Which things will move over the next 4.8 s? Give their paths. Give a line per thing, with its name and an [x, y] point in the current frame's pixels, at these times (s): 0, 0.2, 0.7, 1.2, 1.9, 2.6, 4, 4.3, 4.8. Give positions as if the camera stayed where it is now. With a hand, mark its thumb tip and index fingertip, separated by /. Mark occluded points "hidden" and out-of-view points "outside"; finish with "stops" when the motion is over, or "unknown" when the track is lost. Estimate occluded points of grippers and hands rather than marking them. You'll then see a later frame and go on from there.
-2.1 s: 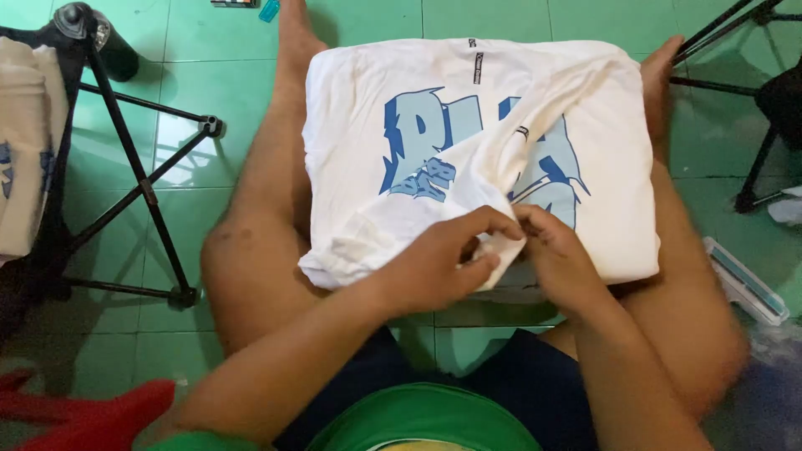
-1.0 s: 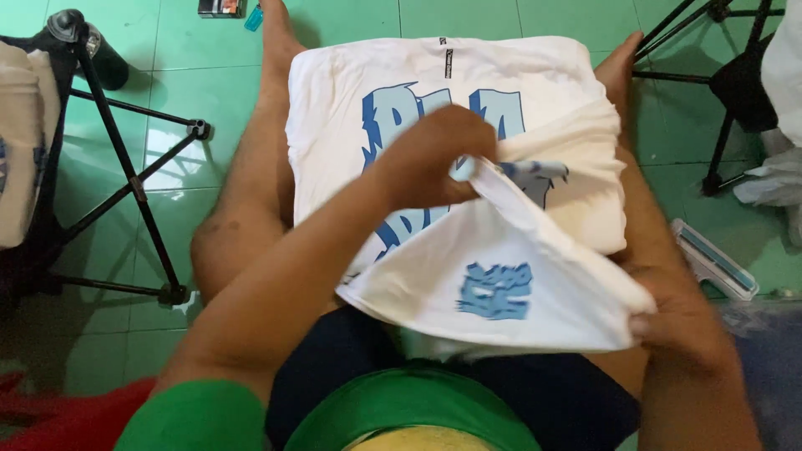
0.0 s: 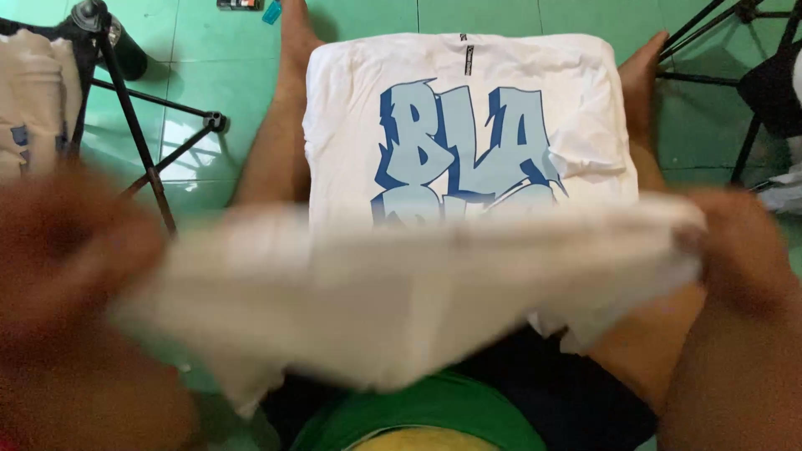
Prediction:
white T-shirt with small blue chest logo: [414, 288] [434, 200] [448, 184] [456, 191] [436, 177] stops
right hand: [717, 203]/[715, 211] [642, 103]/[658, 125] [556, 97]/[579, 125] [666, 110]/[674, 100] [569, 142]/[571, 141] [587, 137]/[588, 134] [523, 180]/[517, 179] [535, 174]/[535, 176] [528, 183]/[517, 177]

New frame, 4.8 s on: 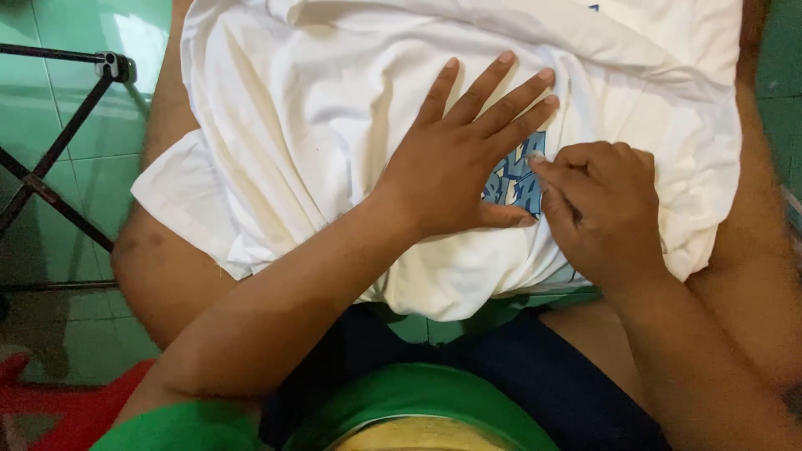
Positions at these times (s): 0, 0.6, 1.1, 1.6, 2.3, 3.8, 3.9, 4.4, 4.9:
left hand: [527, 220]/[552, 103] [530, 222]/[556, 100] [528, 221]/[556, 102] [528, 220]/[554, 101] [527, 220]/[554, 100] [532, 216]/[533, 124] stops
right hand: [548, 175]/[531, 167] [569, 170]/[563, 164] [585, 217]/[594, 187] [530, 225]/[542, 174] [533, 236]/[562, 175] [519, 225]/[547, 175] [508, 223]/[534, 174] [584, 211]/[628, 145] [606, 206]/[678, 143]

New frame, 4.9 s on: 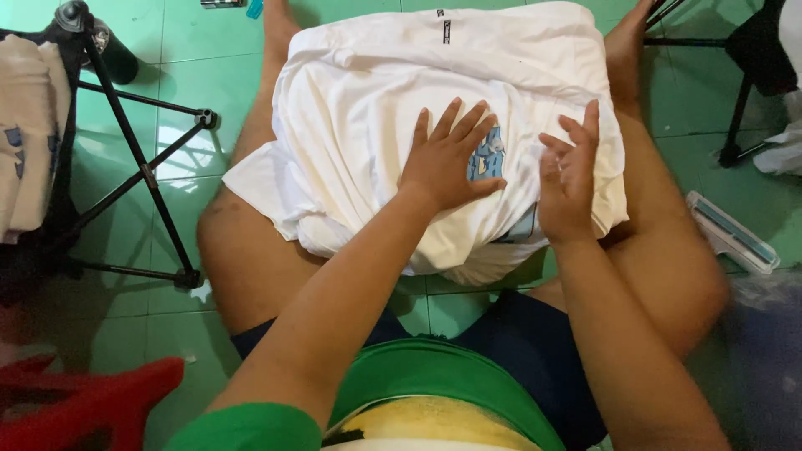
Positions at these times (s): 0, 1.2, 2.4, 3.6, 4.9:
right hand: [540, 153]/[571, 111] [495, 156]/[497, 156] [500, 149]/[500, 147] [493, 155]/[495, 155] [493, 156]/[491, 157]

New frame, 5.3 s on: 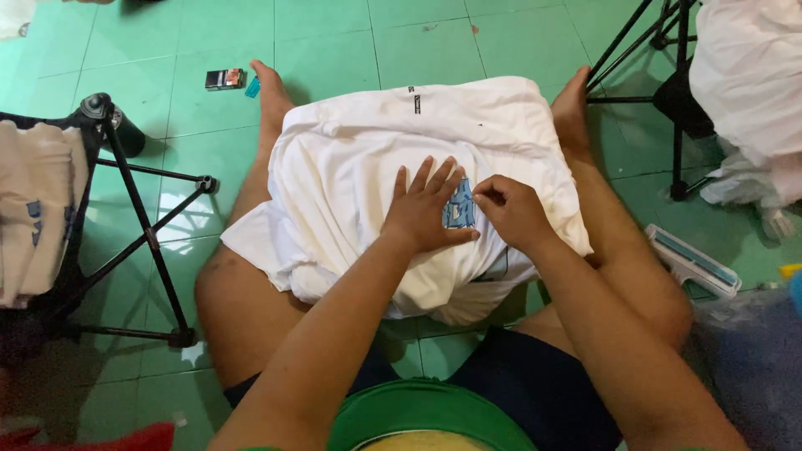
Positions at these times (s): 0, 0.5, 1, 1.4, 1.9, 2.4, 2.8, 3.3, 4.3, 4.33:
left hand: [479, 230]/[461, 170] [478, 231]/[461, 171] [478, 232]/[461, 171] [477, 230]/[461, 170] [478, 230]/[462, 170] [475, 238]/[472, 202] [471, 253]/[480, 231] [476, 224]/[468, 171] stops
right hand: [478, 193]/[474, 190] [471, 198]/[471, 200] [466, 194]/[465, 194] [477, 184]/[474, 181] [480, 204]/[478, 203] [484, 168]/[481, 168] [478, 175]/[478, 173] [473, 187]/[472, 187] [468, 197]/[472, 200] [470, 200]/[473, 202]

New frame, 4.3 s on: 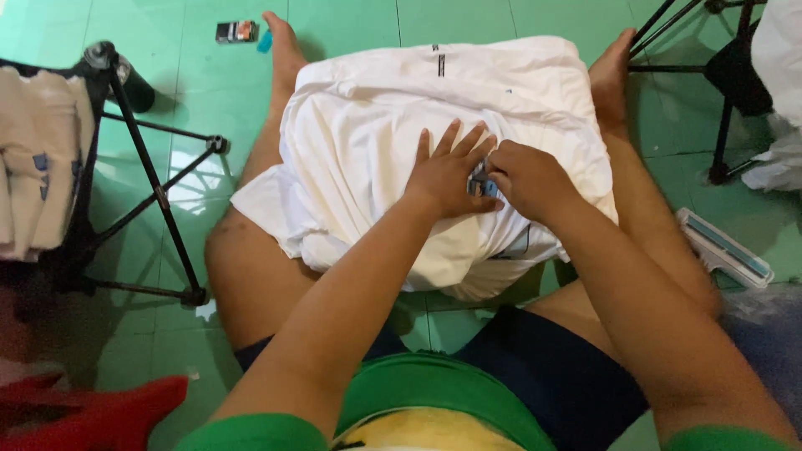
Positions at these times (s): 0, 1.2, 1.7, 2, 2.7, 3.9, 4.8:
right hand: [492, 172]/[496, 175] [489, 165]/[496, 168] [490, 161]/[494, 160] [497, 185]/[498, 182] [497, 180]/[498, 179] [501, 180]/[502, 179] [566, 150]/[569, 147]

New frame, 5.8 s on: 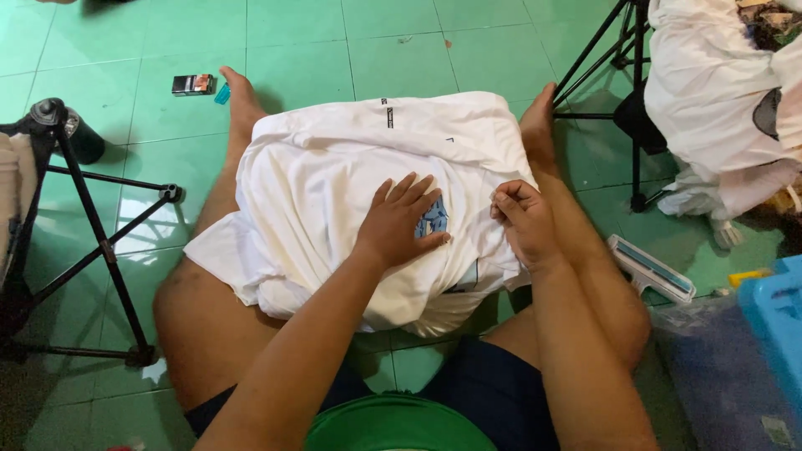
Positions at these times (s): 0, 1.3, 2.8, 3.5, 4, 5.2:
left hand: [448, 236]/[438, 194] [449, 248]/[435, 185] [449, 246]/[436, 185] [454, 248]/[442, 201] [439, 291]/[440, 243] [437, 294]/[453, 258]
right hand: [498, 193]/[499, 192] [435, 212]/[442, 215] [451, 229]/[453, 229] [467, 204]/[465, 206] [463, 206]/[460, 204] [474, 208]/[472, 207]

